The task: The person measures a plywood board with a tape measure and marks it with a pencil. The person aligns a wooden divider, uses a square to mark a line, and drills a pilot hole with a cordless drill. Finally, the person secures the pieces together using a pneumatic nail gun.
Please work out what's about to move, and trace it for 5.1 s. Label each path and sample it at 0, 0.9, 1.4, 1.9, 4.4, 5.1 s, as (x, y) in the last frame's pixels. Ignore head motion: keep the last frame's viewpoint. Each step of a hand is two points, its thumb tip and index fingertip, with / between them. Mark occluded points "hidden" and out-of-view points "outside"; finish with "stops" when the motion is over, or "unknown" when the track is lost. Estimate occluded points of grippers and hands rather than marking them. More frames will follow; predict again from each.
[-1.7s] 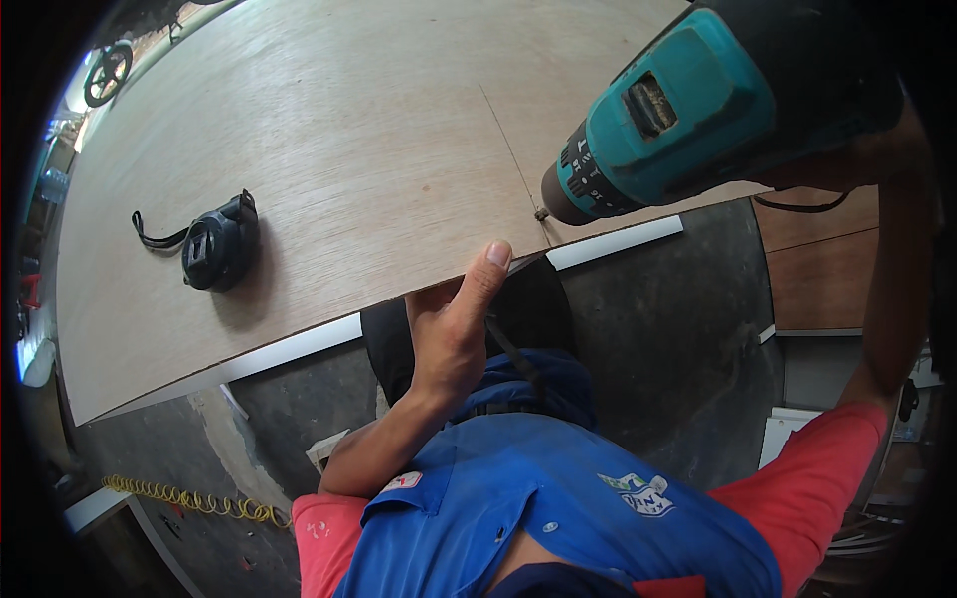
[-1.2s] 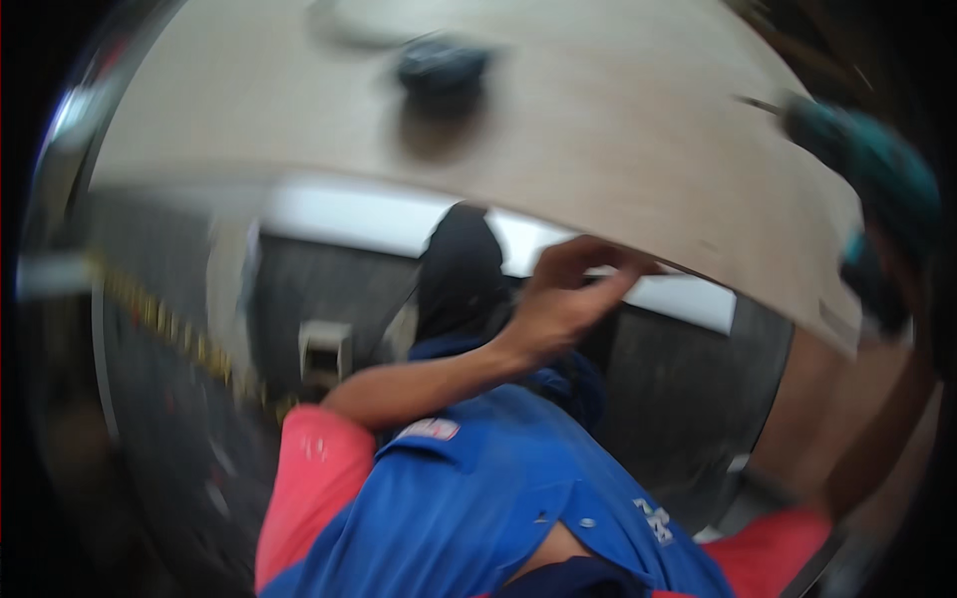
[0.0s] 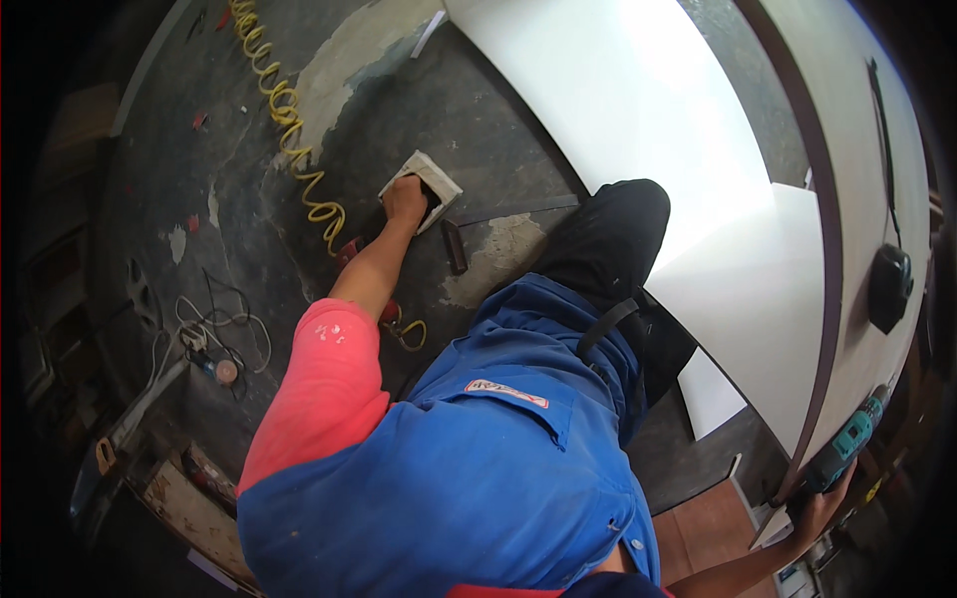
teal cordless drill: (840, 446) (819, 422) (822, 442) (824, 442) (825, 469) (825, 469)
metal try square: (476, 217) hidden hidden hidden (468, 188) (875, 305)
long dark screw: hidden hidden hidden (889, 320) (890, 346) (890, 346)
left hand: (417, 188)/(415, 183) outside unknown

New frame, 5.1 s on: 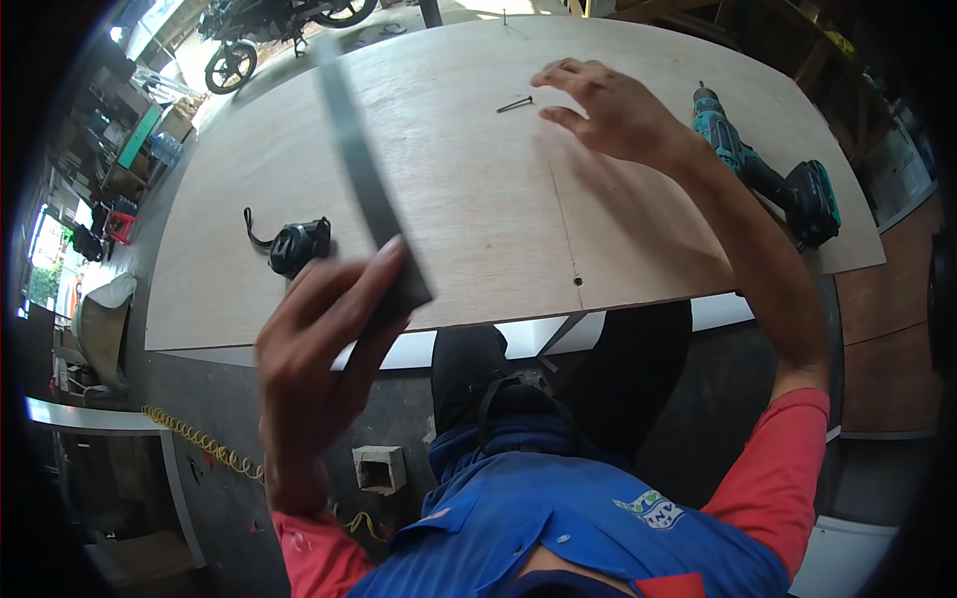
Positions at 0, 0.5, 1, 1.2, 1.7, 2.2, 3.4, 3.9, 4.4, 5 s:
metal try square: (377, 217) (490, 198) (490, 198) (490, 198) (481, 192) (523, 168) (533, 163) (532, 164) (530, 176) (535, 172)
long dark screw: (514, 105) (571, 94) stops
dark green pencil: hidden hidden hidden (474, 139) (613, 42) (628, 44) (597, 70) stops
right hand: (550, 99)/(544, 79) (588, 98)/(580, 91) (569, 77)/(567, 57) (517, 148)/(495, 104) (594, 29)/(566, 54) (603, 27)/(583, 54) (590, 39)/(572, 67) (609, 31)/(582, 60) (609, 27)/(582, 64) unknown

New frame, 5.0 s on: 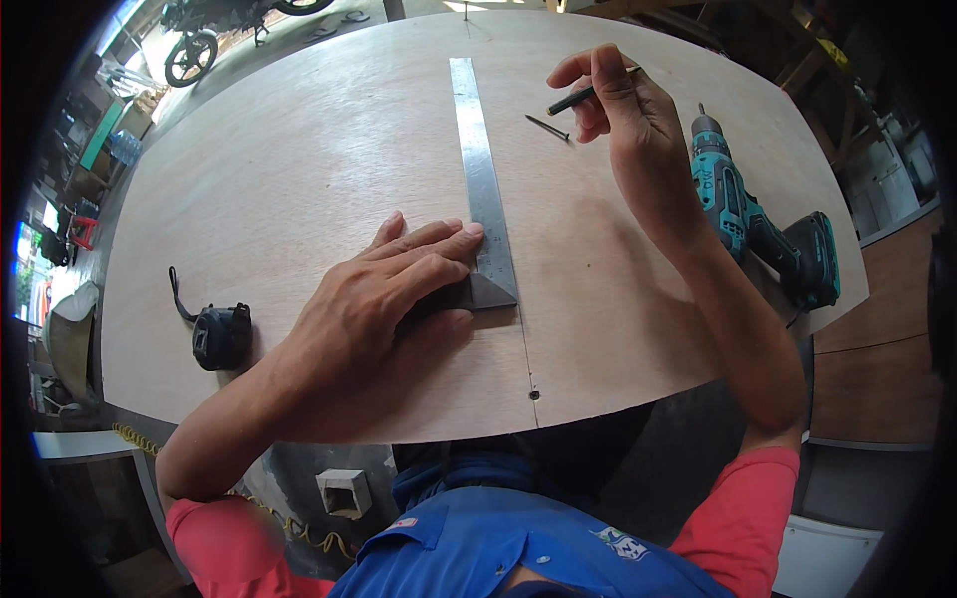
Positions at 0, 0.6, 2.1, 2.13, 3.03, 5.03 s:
metal try square: (489, 227) (490, 225) (489, 226) (489, 226) (490, 226) (340, 454)
dark green pencil: (585, 93) (582, 93) (543, 107) (536, 103) (494, 89) hidden
left hand: (456, 314)/(463, 273) (454, 313)/(461, 272) (454, 310)/(459, 266) (454, 310)/(459, 266) (459, 308)/(469, 262) (342, 444)/(337, 450)

